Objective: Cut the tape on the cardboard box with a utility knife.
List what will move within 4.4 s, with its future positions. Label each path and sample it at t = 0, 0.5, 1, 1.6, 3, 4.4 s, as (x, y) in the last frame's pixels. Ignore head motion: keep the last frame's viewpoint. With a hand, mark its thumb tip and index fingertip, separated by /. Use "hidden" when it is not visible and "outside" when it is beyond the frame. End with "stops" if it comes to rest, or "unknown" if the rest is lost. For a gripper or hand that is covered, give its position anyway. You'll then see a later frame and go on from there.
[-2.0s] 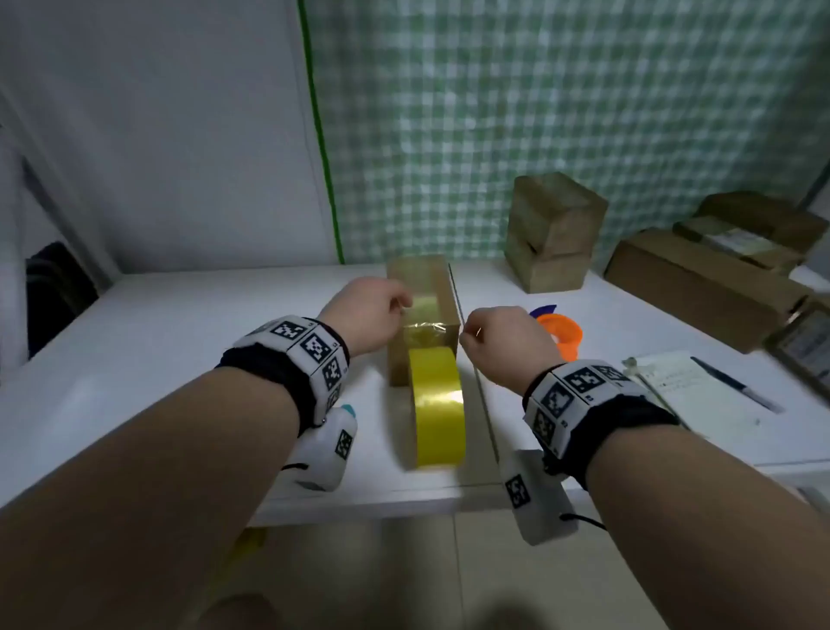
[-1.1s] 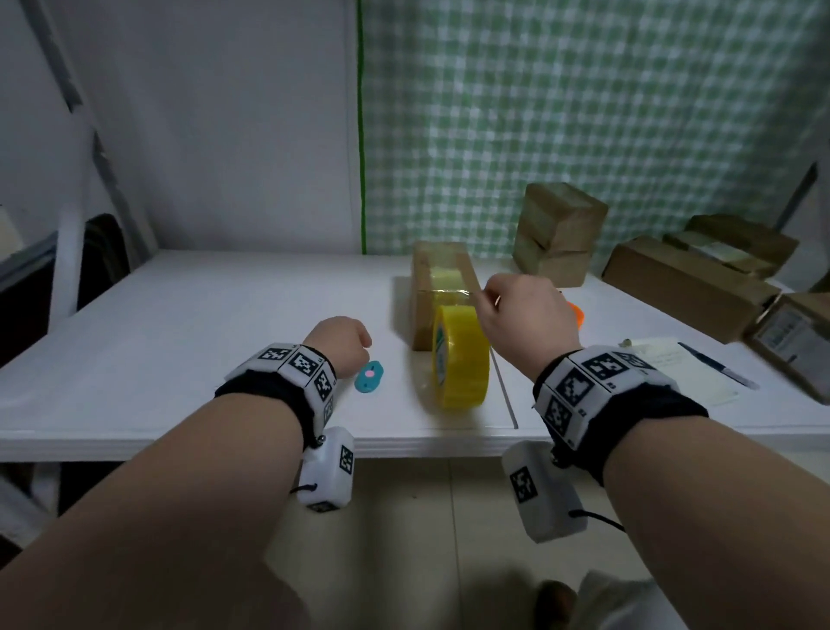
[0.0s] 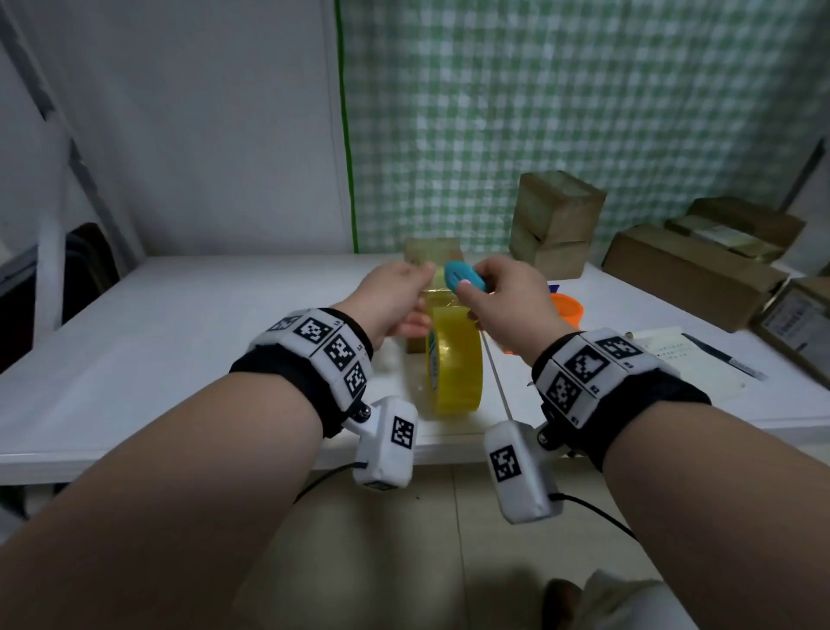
yellow tape roll: (454, 360) (427, 362) (372, 375) (367, 391) (368, 382) (344, 357)
small taped cardboard box: (433, 279) (433, 279) (453, 306) stops
small teal utility knife: (463, 277) (481, 298) (440, 274) (436, 288) (413, 313) (435, 311)
left hand: (434, 267)/(435, 284) (446, 314)/(449, 321) (401, 324)/(394, 339) (399, 334)/(400, 349) (393, 325)/(395, 341) (370, 311)/(373, 321)
right hand: (457, 280)/(460, 283) (478, 298)/(479, 294) (429, 291)/(419, 285) (406, 304)/(416, 293) (405, 317)/(416, 322) (428, 313)/(439, 317)

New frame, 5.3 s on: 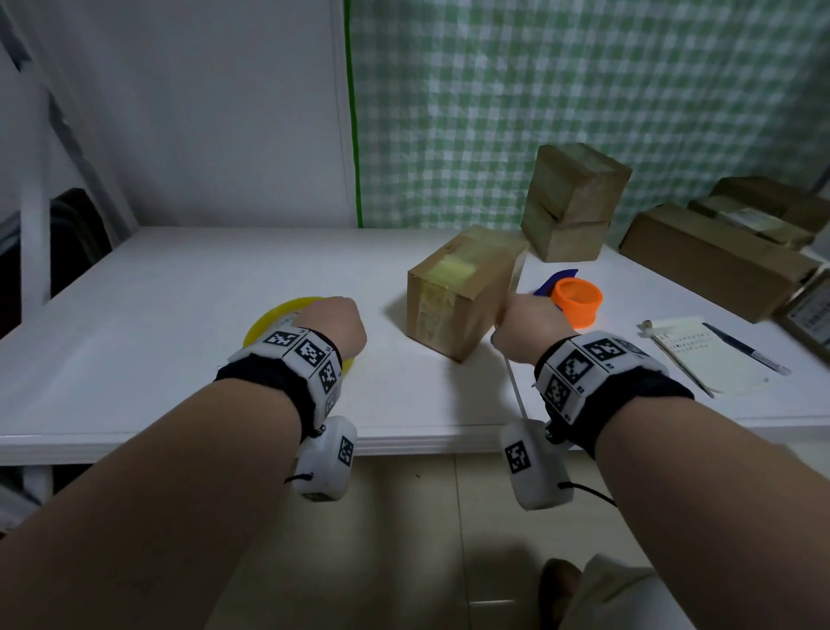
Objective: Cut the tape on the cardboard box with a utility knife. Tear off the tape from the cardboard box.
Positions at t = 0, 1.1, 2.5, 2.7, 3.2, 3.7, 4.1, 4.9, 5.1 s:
small taped cardboard box: (466, 291) (444, 299) (436, 306) (437, 307) (437, 306) (438, 306) (438, 305) (431, 304) (432, 302)
left hand: (341, 326)/(347, 326) (416, 303)/(430, 268) (447, 331)/(436, 284) (455, 306)/(435, 288) (456, 340)/(424, 302) (468, 313)/(427, 302) (466, 332)/(426, 300) (432, 336)/(425, 291) (415, 343)/(429, 281)
right hand: (508, 332)/(508, 343) (485, 289)/(462, 273) (459, 294)/(450, 283) (459, 295)/(451, 283) (460, 296)/(452, 285) (467, 296)/(450, 285) (469, 295)/(453, 284) (445, 329)/(438, 271) (451, 329)/(444, 278)

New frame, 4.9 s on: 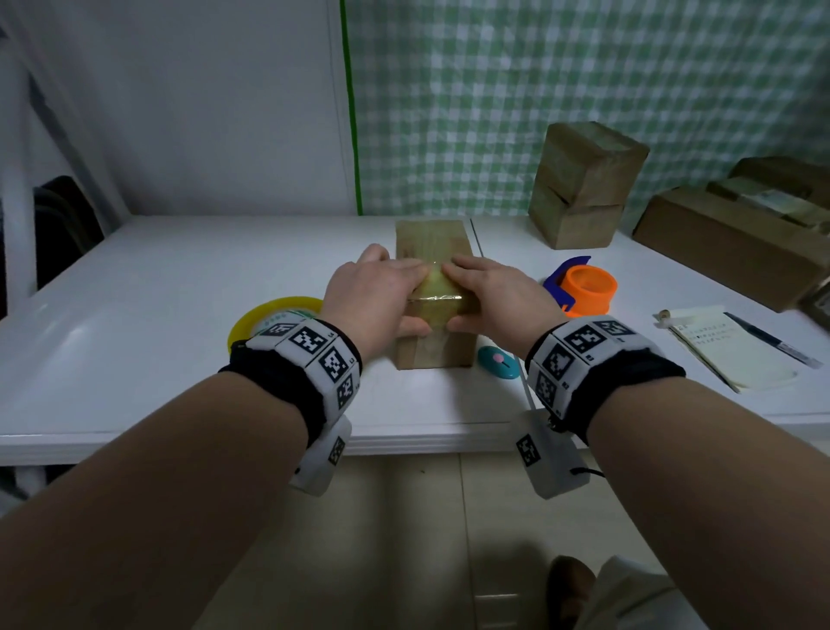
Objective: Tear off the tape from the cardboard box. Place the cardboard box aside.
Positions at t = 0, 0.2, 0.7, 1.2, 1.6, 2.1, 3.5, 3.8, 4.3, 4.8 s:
yellow tape roll: (272, 322) (272, 322) (272, 322) (272, 322) (272, 322) (316, 342) (438, 349) (438, 350) (435, 345) (432, 340)
small taped cardboard box: (434, 294) (435, 292) (445, 270) (498, 197) (498, 210) (511, 215) stops
left hand: (436, 328)/(428, 280) (417, 336)/(432, 269) (388, 305)/(405, 246) (442, 217)/(449, 205) (436, 227)/(445, 217) (350, 339)/(320, 296) (420, 276)/(423, 274) (420, 272)/(423, 275) (417, 264)/(421, 266) (415, 275)/(423, 241)
right hand: (449, 321)/(442, 258) (456, 321)/(448, 266) (416, 281)/(455, 240) (482, 206)/(518, 179) (480, 213)/(513, 187) (457, 291)/(459, 310) (446, 310)/(446, 278) (440, 292)/(441, 272) (438, 280)/(433, 278) (446, 264)/(442, 267)

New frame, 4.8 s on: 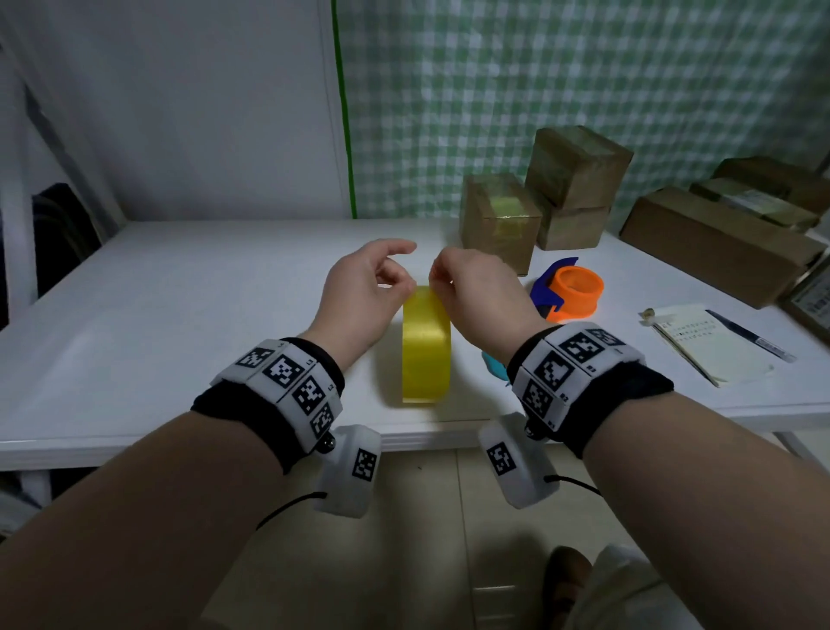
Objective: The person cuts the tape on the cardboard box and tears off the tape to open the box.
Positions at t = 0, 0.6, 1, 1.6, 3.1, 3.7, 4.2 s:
yellow tape roll: (425, 346) (426, 346) (427, 345) (427, 349) (431, 356) (431, 353) (410, 302)
left hand: (409, 280)/(416, 248) (407, 277)/(405, 276) (407, 279)/(421, 272) (414, 292)/(422, 281) (426, 287)/(414, 296) (420, 295)/(412, 324) (420, 275)/(410, 289)
right hand: (438, 269)/(434, 272) (450, 281)/(449, 262) (444, 283)/(432, 277) (443, 293)/(435, 287) (427, 287)/(434, 299) (442, 291)/(454, 295) (496, 351)/(493, 332)

